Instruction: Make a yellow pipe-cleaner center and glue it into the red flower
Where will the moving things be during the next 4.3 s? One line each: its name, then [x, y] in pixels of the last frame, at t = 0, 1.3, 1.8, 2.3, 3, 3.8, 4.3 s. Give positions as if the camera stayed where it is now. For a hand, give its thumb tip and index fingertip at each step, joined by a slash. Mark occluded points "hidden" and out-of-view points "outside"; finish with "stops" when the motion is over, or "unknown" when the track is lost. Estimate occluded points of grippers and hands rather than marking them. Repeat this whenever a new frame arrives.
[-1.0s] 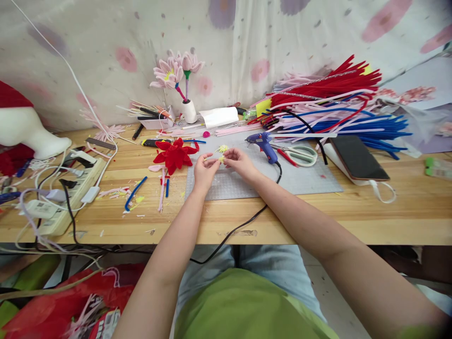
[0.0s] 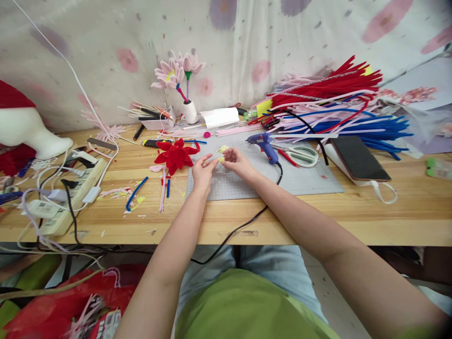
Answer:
small yellow craft piece: [221, 160] [221, 157] [223, 157] [225, 160] [223, 159] [224, 153] [227, 150]
left hand: [218, 159]/[213, 154] [218, 157]/[211, 151] [212, 154]/[212, 152] [222, 161]/[221, 161] [223, 159]/[220, 160] [224, 154]/[219, 156] [228, 151]/[226, 152]
right hand: [220, 163]/[224, 155] [220, 163]/[228, 154] [221, 162]/[229, 154] [224, 164]/[229, 157] [224, 165]/[229, 155] [222, 160]/[228, 152] [226, 154]/[235, 149]

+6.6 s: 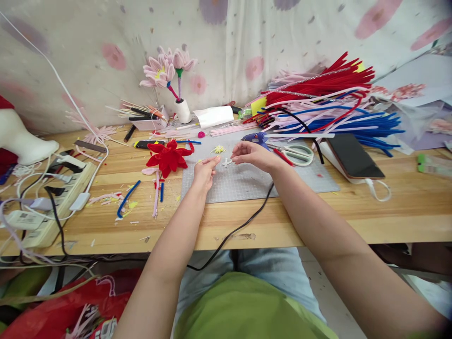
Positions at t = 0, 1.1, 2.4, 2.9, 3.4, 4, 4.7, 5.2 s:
blue hot glue gun: [257, 138] [257, 138] [260, 136] [243, 151] [242, 152] [243, 150] [243, 152] [259, 137]
right hand: [233, 162]/[234, 153] [220, 164]/[225, 155] [248, 143]/[251, 146] [235, 161]/[241, 161] [235, 163]/[244, 164] [236, 160]/[240, 159] [236, 162]/[244, 164] [248, 143]/[255, 150]

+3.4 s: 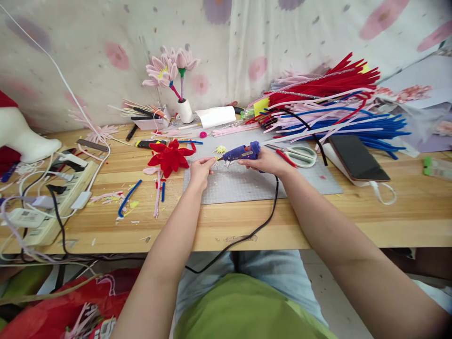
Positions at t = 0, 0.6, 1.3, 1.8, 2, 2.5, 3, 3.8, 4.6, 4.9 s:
blue hot glue gun: [244, 153] [246, 150] [245, 153] [262, 138] [258, 141] stops
left hand: [218, 157]/[214, 159] [219, 159]/[215, 160] [218, 157]/[214, 159] [220, 158]/[214, 159] [219, 158]/[213, 159] [220, 157]/[212, 161] [225, 157]/[221, 161] [227, 156]/[226, 161] [218, 160]/[214, 165] [222, 161]/[214, 164]
right hand: [237, 163]/[246, 165] [238, 160]/[243, 160] [238, 163]/[246, 164] [251, 144]/[257, 151] [249, 145]/[255, 150] [254, 162]/[265, 156] [225, 164]/[230, 156] [223, 166]/[229, 158] [230, 164]/[235, 159] [231, 165]/[235, 159]

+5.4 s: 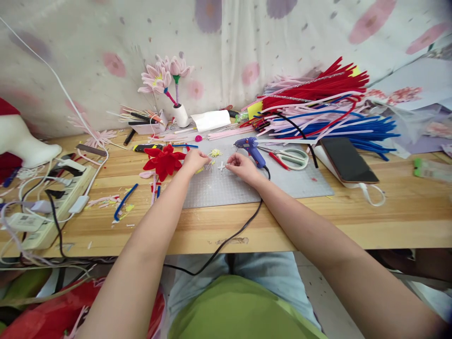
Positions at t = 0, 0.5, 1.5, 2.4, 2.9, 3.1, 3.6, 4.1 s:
left hand: [211, 160]/[207, 161] [195, 161]/[195, 168] [192, 167]/[191, 160] [204, 151]/[207, 143] [202, 134]/[199, 127] [203, 143]/[197, 139] [206, 150]/[201, 145] [201, 149]/[211, 154]
right hand: [226, 166]/[229, 164] [230, 160]/[229, 164] [226, 163]/[229, 167] [226, 164]/[226, 166] [226, 164]/[226, 167] [226, 162]/[225, 164] [207, 151]/[210, 154] [206, 143]/[210, 146]

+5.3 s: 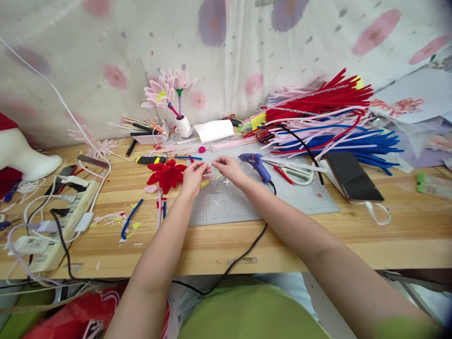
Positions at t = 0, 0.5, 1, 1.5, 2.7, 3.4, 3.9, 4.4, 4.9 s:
left hand: [209, 162]/[206, 164] [210, 161]/[208, 164] [209, 156]/[206, 161] [215, 161]/[214, 163] [210, 161]/[214, 164] [211, 169]/[213, 165] [208, 160]/[208, 160] [221, 172]/[217, 172] [214, 166]/[215, 169]
right hand: [212, 163]/[213, 166] [208, 164]/[212, 167] [221, 183]/[224, 184] [243, 192]/[247, 192] [242, 192]/[246, 191] [242, 193]/[246, 191] [236, 189]/[248, 194] [215, 169]/[220, 162] [215, 163]/[222, 159]

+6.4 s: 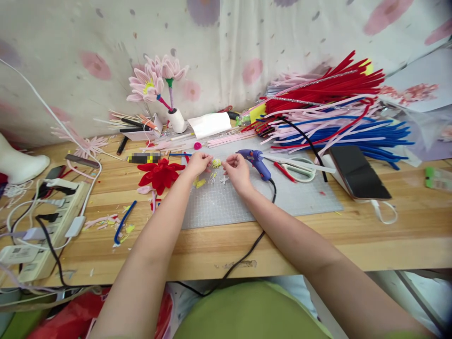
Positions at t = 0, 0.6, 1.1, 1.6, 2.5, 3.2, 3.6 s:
left hand: [213, 157]/[212, 161] [212, 161]/[211, 164] [213, 161]/[211, 164] [205, 157]/[207, 158] [209, 172]/[209, 150] [210, 174]/[206, 149] [209, 170]/[207, 147]
right hand: [222, 162]/[228, 161] [220, 171]/[218, 154] [220, 172]/[218, 154] [220, 173]/[217, 155] [221, 172]/[220, 152] [225, 171]/[224, 150] [226, 171]/[225, 151]

